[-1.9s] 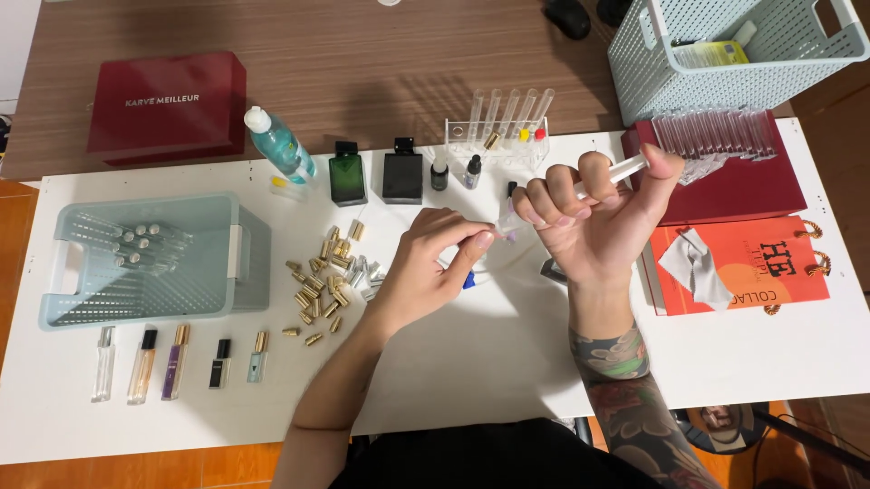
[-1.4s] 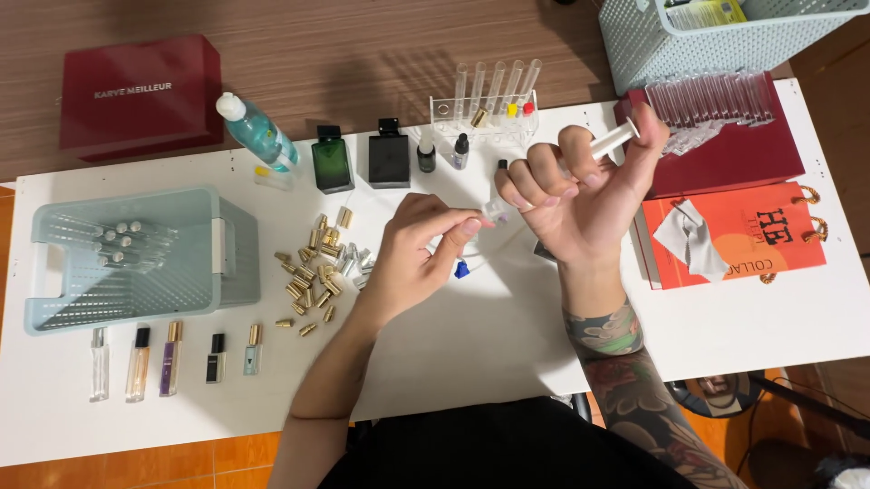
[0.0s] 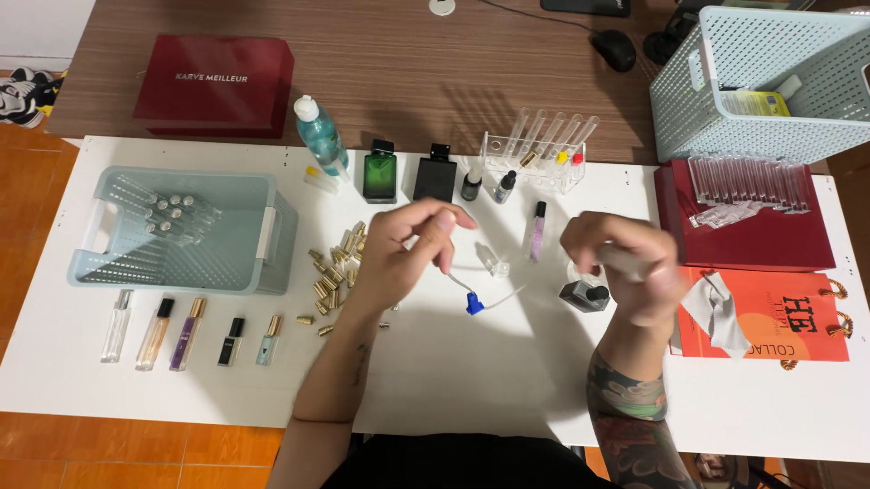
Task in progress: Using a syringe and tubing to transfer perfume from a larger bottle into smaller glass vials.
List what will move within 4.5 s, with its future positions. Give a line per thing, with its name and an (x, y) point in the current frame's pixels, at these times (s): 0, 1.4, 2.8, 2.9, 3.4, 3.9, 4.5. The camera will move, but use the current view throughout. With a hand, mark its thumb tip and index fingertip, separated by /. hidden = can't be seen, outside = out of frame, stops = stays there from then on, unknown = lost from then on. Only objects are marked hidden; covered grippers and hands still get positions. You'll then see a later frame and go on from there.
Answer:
clear plastic syringe: (618, 259) (525, 254) (748, 217) (753, 200) (709, 186) (702, 191) (711, 196)
clear tubing with blue clamp: (473, 303) (483, 224) (480, 260) (473, 260) (475, 289) stops
small clear glass vial: (493, 264) (493, 264) (493, 264) (493, 264) (493, 264) (497, 248) (551, 214)
left hand: (452, 217)/(471, 230) (469, 216)/(477, 202) (471, 248)/(481, 244) (465, 253)/(472, 239) (478, 263)/(465, 220) (497, 257)/(492, 241) (540, 237)/(544, 204)
right hand: (696, 246)/(616, 271) (494, 254)/(492, 230) (863, 221)/(735, 255) (859, 200)/(756, 249) (782, 158)/(725, 206) (758, 149)/(725, 205) (792, 178)/(719, 224)

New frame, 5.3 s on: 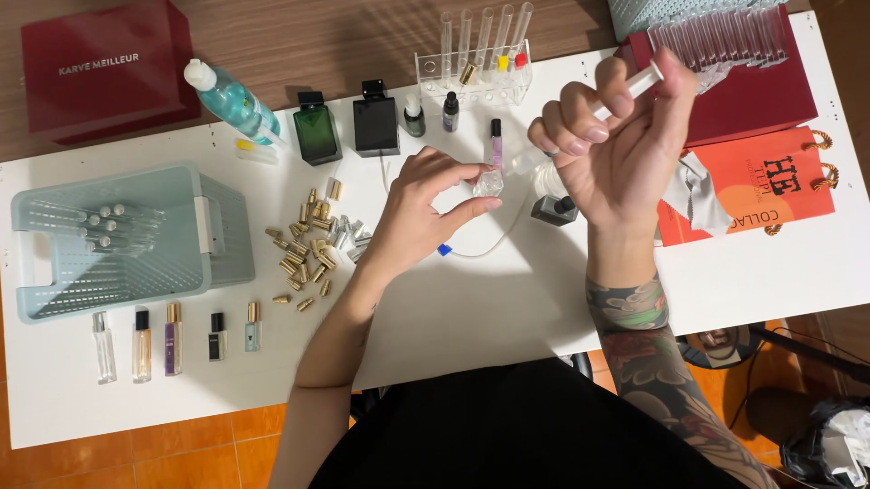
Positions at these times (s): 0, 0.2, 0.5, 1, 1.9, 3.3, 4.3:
clear plastic syringe: (593, 118) (584, 124) (574, 128) (558, 134) (567, 111) (650, 85) (487, 162)
clear tubing with blue clamp: (444, 250) (444, 250) (444, 250) (444, 250) (444, 250) (424, 238) (407, 239)
small clear glass vial: (487, 183) (489, 185) (492, 187) (492, 188) (447, 209) (430, 239) (430, 239)
left hand: (497, 206)/(486, 173) (498, 208)/(486, 176) (501, 211)/(491, 178) (500, 210)/(491, 176) (461, 206)/(455, 183) (376, 165)/(366, 166) (421, 171)/(418, 155)
right hand: (676, 57)/(626, 129) (665, 62)/(618, 133) (648, 63)/(611, 136) (617, 70)/(605, 127) (615, 93)/(610, 63) (714, 48)/(704, 16) (490, 170)/(476, 152)

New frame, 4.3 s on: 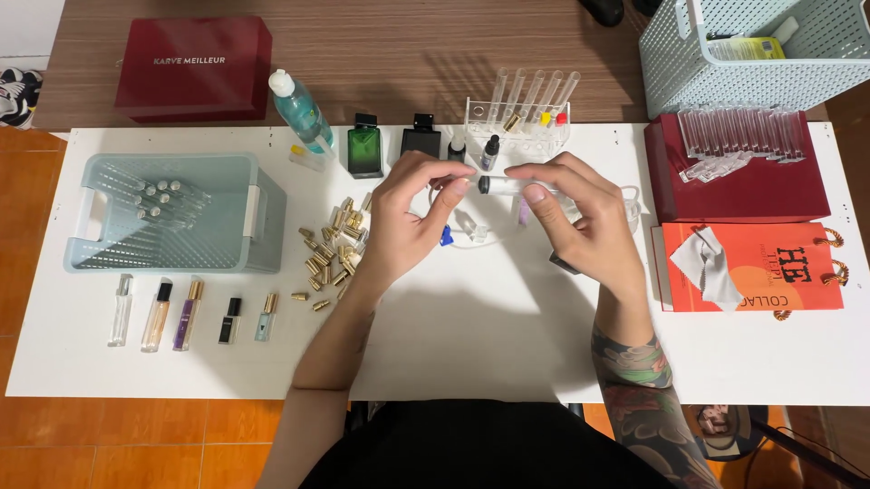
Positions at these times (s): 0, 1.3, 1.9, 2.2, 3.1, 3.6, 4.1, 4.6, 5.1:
clear plastic syringe: (523, 186) (518, 199) (537, 199) (548, 200) (698, 171) (746, 183) (628, 221) (537, 206) (507, 206)
clear tubing with blue clamp: (446, 236) (450, 239) (463, 241) (471, 241) (500, 196) (505, 213) (454, 244) (441, 203) (441, 204)
left hand: (466, 183)/(467, 170) (455, 181)/(460, 177) (474, 191)/(480, 182) (492, 201)/(492, 185) (499, 198)/(516, 202) (527, 233)/(533, 170) (575, 254)/(595, 208) (517, 187)/(555, 198) (485, 170)/(515, 191)
right hand: (524, 193)/(515, 176) (503, 207)/(508, 184) (522, 203)/(526, 185) (534, 207)/(540, 186) (692, 163)/(690, 152) (757, 180)/(741, 169) (630, 223)/(642, 199) (549, 237)/(554, 242) (520, 247)/(527, 251)

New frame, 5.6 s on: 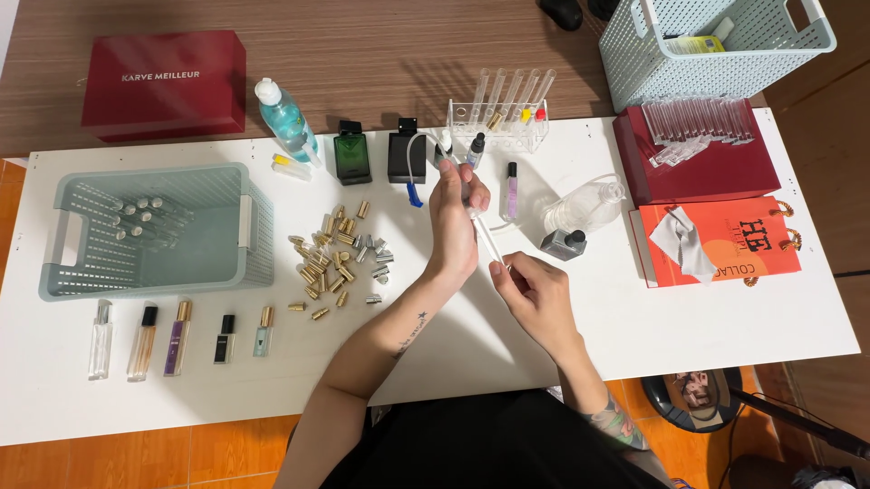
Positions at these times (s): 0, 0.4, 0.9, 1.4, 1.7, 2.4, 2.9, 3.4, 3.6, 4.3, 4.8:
clear plastic syringe: (472, 212) (474, 212) (497, 197) (592, 176) (637, 161) (596, 173) (586, 180) (579, 178) (574, 185) (618, 189) (484, 239)
clear tubing with blue clamp: (413, 194) (415, 195) (426, 207) (474, 245) (512, 276) (475, 275) (472, 279) (475, 290) (474, 295) (463, 311) (452, 269)
left hand: (440, 162)/(469, 182) (441, 162)/(469, 181) (454, 160)/(490, 163) (503, 203)/(528, 197) (510, 222)/(519, 192) (498, 212)/(499, 206) (498, 217)/(497, 209) (497, 221)/(505, 221) (496, 224)/(503, 230) (471, 227)/(478, 240) (361, 163)/(383, 172)
right hand: (495, 265)/(502, 271) (500, 270)/(509, 279) (524, 260)/(549, 226) (570, 171)/(552, 161) (646, 157)/(618, 143) (707, 154)/(614, 203) (678, 149)/(610, 208) (658, 143)/(603, 206) (658, 148)/(600, 207) (707, 165)/(632, 210) (461, 278)/(458, 233)

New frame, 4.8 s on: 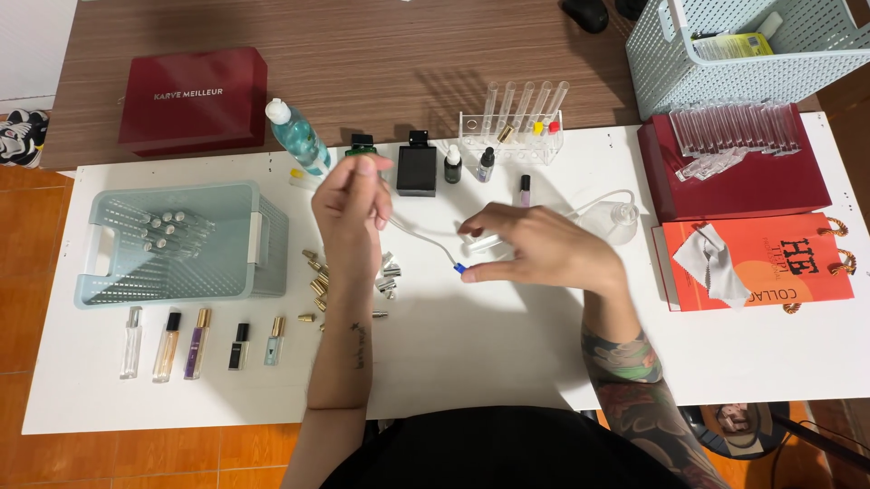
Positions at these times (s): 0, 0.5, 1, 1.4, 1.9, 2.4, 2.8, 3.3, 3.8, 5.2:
clear plastic syringe: (496, 239) (490, 242) (501, 239) (490, 244) (489, 223) (491, 212) (527, 213) (738, 179) (745, 160) (680, 158)
clear tubing with blue clamp: (461, 269) (453, 236) (451, 209) (451, 207) (454, 206) (461, 209) (481, 248) (450, 268) (482, 257) (482, 257)
small clear glass vial: (476, 238) (476, 238) (476, 238) (476, 238) (476, 238) (476, 238) (476, 238) (476, 238) (476, 238) (512, 189)
left hand: (370, 164)/(393, 172) (326, 153)/(363, 131) (446, 189)/(445, 157) (437, 182)/(444, 167) (437, 184)/(444, 173) (454, 208)/(458, 197) (464, 234)/(470, 222) (445, 255)/(448, 236) (449, 255)/(427, 226) (510, 205)/(498, 181)
right hand: (470, 278)/(470, 232) (482, 259)/(474, 244) (494, 249)/(477, 235) (475, 264)/(465, 231) (465, 237)/(458, 216) (460, 220)/(463, 231) (505, 225)/(503, 229) (859, 195)/(733, 231) (858, 171)/(749, 209) (732, 118)/(702, 170)

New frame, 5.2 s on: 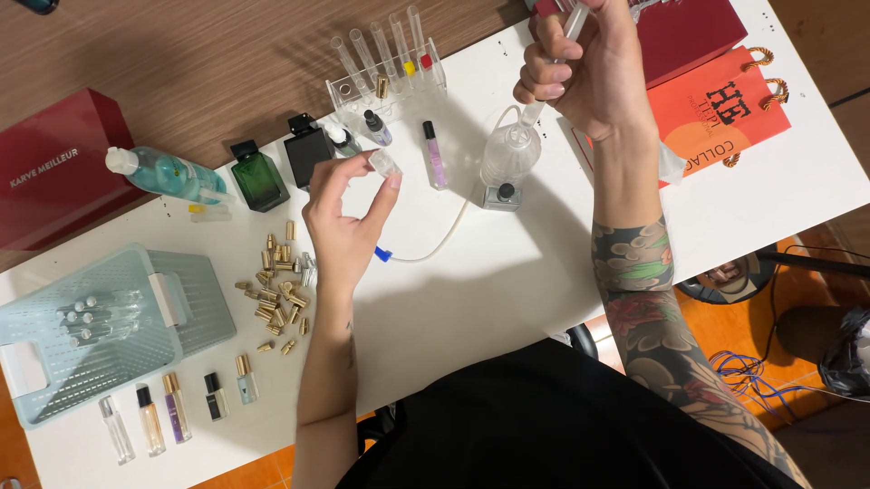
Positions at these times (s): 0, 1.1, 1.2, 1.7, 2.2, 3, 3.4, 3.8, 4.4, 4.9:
clear plastic syringe: (556, 60) (520, 82) (493, 101) (464, 121) (437, 129) (395, 148) (393, 165) (366, 192) hidden hidden
small clear glass vial: (383, 164) (395, 180) (401, 185) (399, 187) (395, 186) (378, 193) (330, 239) (200, 245) (169, 262) (174, 261)
left hand: (395, 178)/(371, 157) (407, 198)/(390, 173) (411, 201)/(396, 178) (412, 202)/(399, 176) (411, 202)/(395, 176) (398, 205)/(380, 179) (351, 251)/(333, 222) (237, 249)/(201, 230) (219, 252)/(181, 255) (229, 252)/(187, 238)
right hand: outside/(585, 65) (594, 8)/(547, 94) (563, 23)/(525, 96) (512, 45)/(490, 105) (466, 69)/(464, 104) (430, 105)/(418, 113) (394, 153)/(398, 99) (357, 182)/(351, 151) (334, 263)/(326, 253) (337, 256)/(331, 246)

